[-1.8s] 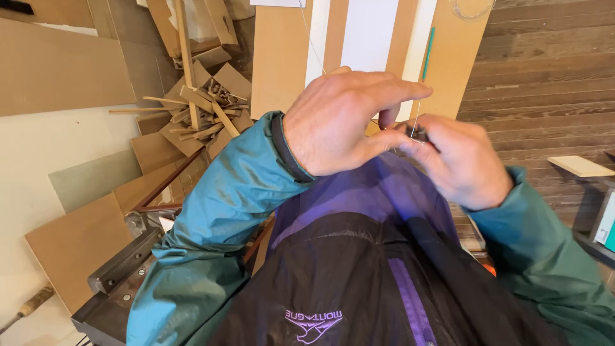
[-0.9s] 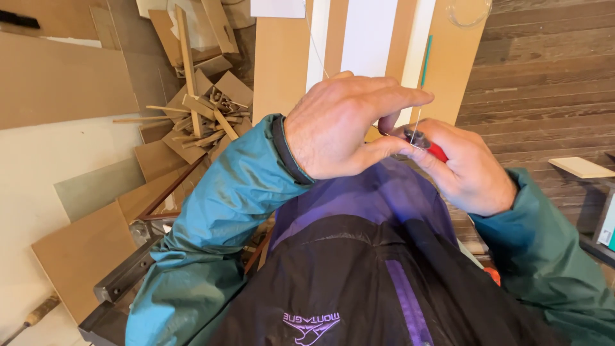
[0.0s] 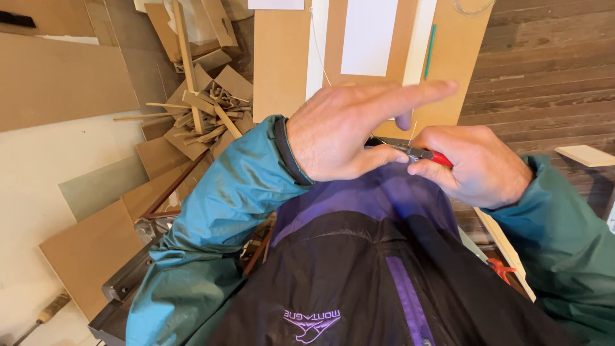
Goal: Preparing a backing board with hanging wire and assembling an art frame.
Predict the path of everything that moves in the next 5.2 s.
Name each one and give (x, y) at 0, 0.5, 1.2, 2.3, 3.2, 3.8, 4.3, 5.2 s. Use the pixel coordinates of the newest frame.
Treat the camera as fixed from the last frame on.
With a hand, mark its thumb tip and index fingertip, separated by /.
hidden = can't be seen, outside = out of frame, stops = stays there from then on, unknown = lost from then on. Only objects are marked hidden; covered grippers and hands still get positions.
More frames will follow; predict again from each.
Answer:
thin metal hanging wire: (329, 81) (358, 126) (165, 84) (357, 10) (350, 105) (363, 112) (361, 119) (274, 45)
small red-handled wire cutters: (432, 156) (426, 128) (404, 125) (449, 60) stops
large red-handled pliers: hidden hidden hidden outside (390, 95) (402, 96) (398, 101) (391, 129)
left hand: (398, 164)/(447, 89) (367, 138)/(370, 130) (183, 77)/(185, 80) (360, 12)/outside (341, 115)/(335, 107) (353, 122)/(345, 115) (350, 129)/(345, 120) (355, 140)/(349, 126)
right hand: (412, 172)/(429, 159) (401, 142)/(399, 134) (396, 129)/(388, 138) outside (380, 93)/(383, 65) (392, 80)/(399, 38) (383, 95)/(384, 53) (369, 139)/(354, 120)

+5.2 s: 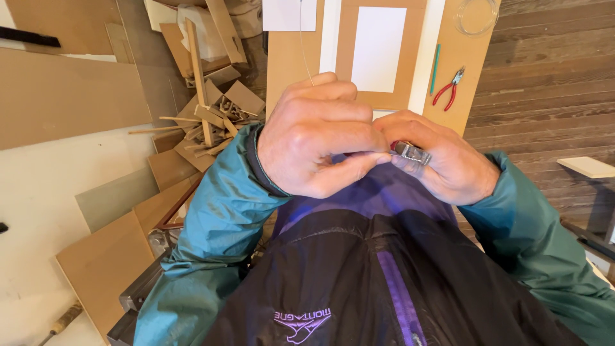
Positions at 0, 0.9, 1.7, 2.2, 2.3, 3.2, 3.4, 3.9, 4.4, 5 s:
thin metal hanging wire: (311, 82) (310, 76) (305, 83) (307, 83) (308, 84) (307, 84) (304, 86) (293, 99) (260, 148) (276, 83)
large red-handled pliers: (409, 151) (409, 145) (412, 142) (428, 126) (430, 125) (426, 130) (426, 131) (424, 122) (416, 116) (414, 109)
left hand: (382, 164)/(377, 151) (378, 155)/(378, 143) (383, 146)/(384, 134) (389, 154)/(391, 140) (388, 152)/(393, 138) (389, 152)/(396, 131) (390, 154)/(396, 131) (390, 152)/(401, 130) (355, 126)/(386, 111) (378, 124)/(379, 104)
right hand: (388, 160)/(375, 142) (388, 152)/(380, 141) (389, 161)/(382, 162) (414, 112)/(429, 98) (417, 109)/(432, 99) (411, 114)/(424, 111) (411, 113)/(425, 113) (404, 111)/(422, 99) (406, 119)/(413, 88) (405, 104)/(418, 83)

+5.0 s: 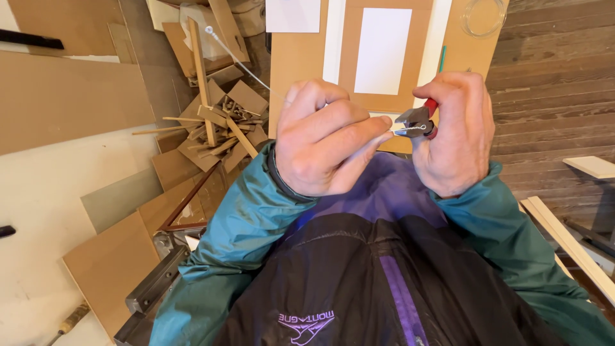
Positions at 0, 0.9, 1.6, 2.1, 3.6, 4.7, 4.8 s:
thin metal hanging wire: (282, 98) (307, 64) (434, 107) (405, 106) (598, 210) outside outside
large red-handled pliers: (419, 119) (429, 97) outside outside outside hidden hidden
left hand: (384, 138)/(385, 120) (398, 110)/(398, 101) (422, 114)/(426, 106) (396, 113)/(398, 106) (589, 185)/(585, 182) outside outside
right hand: (410, 114)/(424, 94) (427, 91)/(437, 69) (457, 11)/(458, 1) outside (610, 252)/(598, 250) outside outside

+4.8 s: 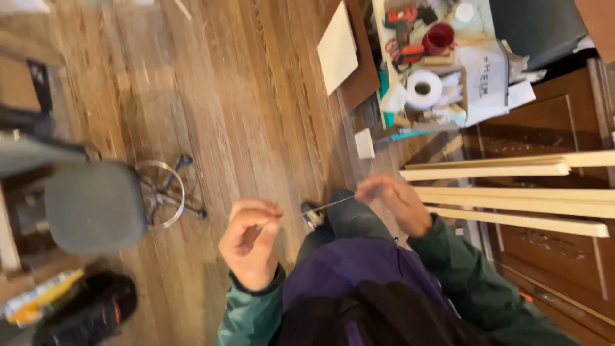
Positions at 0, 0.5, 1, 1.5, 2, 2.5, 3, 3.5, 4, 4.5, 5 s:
thin metal hanging wire: (317, 209) outside outside hidden hidden hidden hidden hidden hidden hidden hidden
orange and black cordless drill: (406, 18) (406, 18) (369, 24) hidden hidden hidden hidden hidden outside outside (239, 33)
small cardboard screw box: hidden hidden hidden hidden hidden hidden hidden hidden hidden outside (126, 152)
left hand: (276, 223)/(272, 222) outside outside outside outside outside outside outside outside outside (135, 114)/(127, 172)
right hand: (383, 189)/(363, 189) (400, 52)/(412, 50) (366, 43)/(377, 44) outside outside outside outside outside outside outside (126, 127)/(103, 173)

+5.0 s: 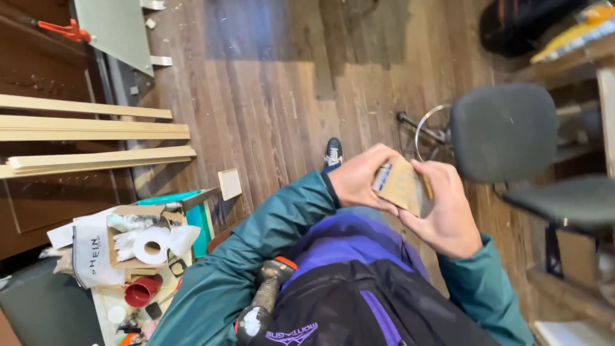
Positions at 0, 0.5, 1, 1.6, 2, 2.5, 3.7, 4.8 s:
orange and black cordless drill: (266, 296) (225, 110) outside outside outside outside outside outside
small cardboard screw box: (402, 185) outside outside outside outside outside outside outside
left hand: (393, 221)/(405, 164) outside outside outside outside outside outside outside
right hand: (399, 209)/(420, 165) outside outside outside outside outside outside outside

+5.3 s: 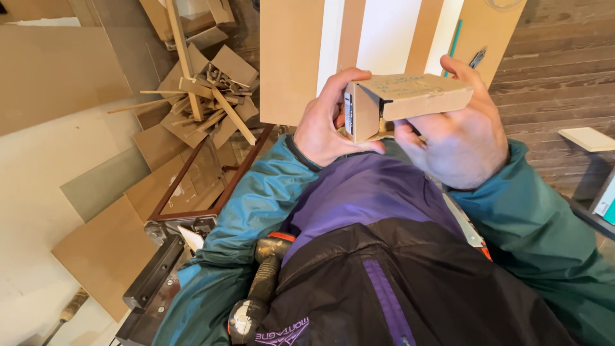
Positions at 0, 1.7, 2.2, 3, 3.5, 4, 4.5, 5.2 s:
thin metal hanging wire: hidden hidden hidden hidden hidden (355, 103) (359, 96) outside
orange and black cordless drill: (263, 284) (271, 288) (268, 285) (268, 273) (281, 246) (294, 232) (269, 256) (362, 141)
small cardboard screw box: (377, 108) (378, 112) (398, 114) (405, 102) (407, 50) hidden hidden hidden
left hand: (379, 155)/(367, 72) (372, 158)/(355, 80) (383, 164)/(379, 73) (386, 157)/(385, 63) (389, 97)/(373, 36) (352, 88)/(357, 92) (365, 98)/(367, 96) outside
right hand: (403, 122)/(399, 104) (463, 11)/(451, 2) (434, 150)/(428, 88) (424, 147)/(426, 117) (411, 81)/(433, 56) outside (320, 211)/(297, 199) (374, 172)/(350, 132)

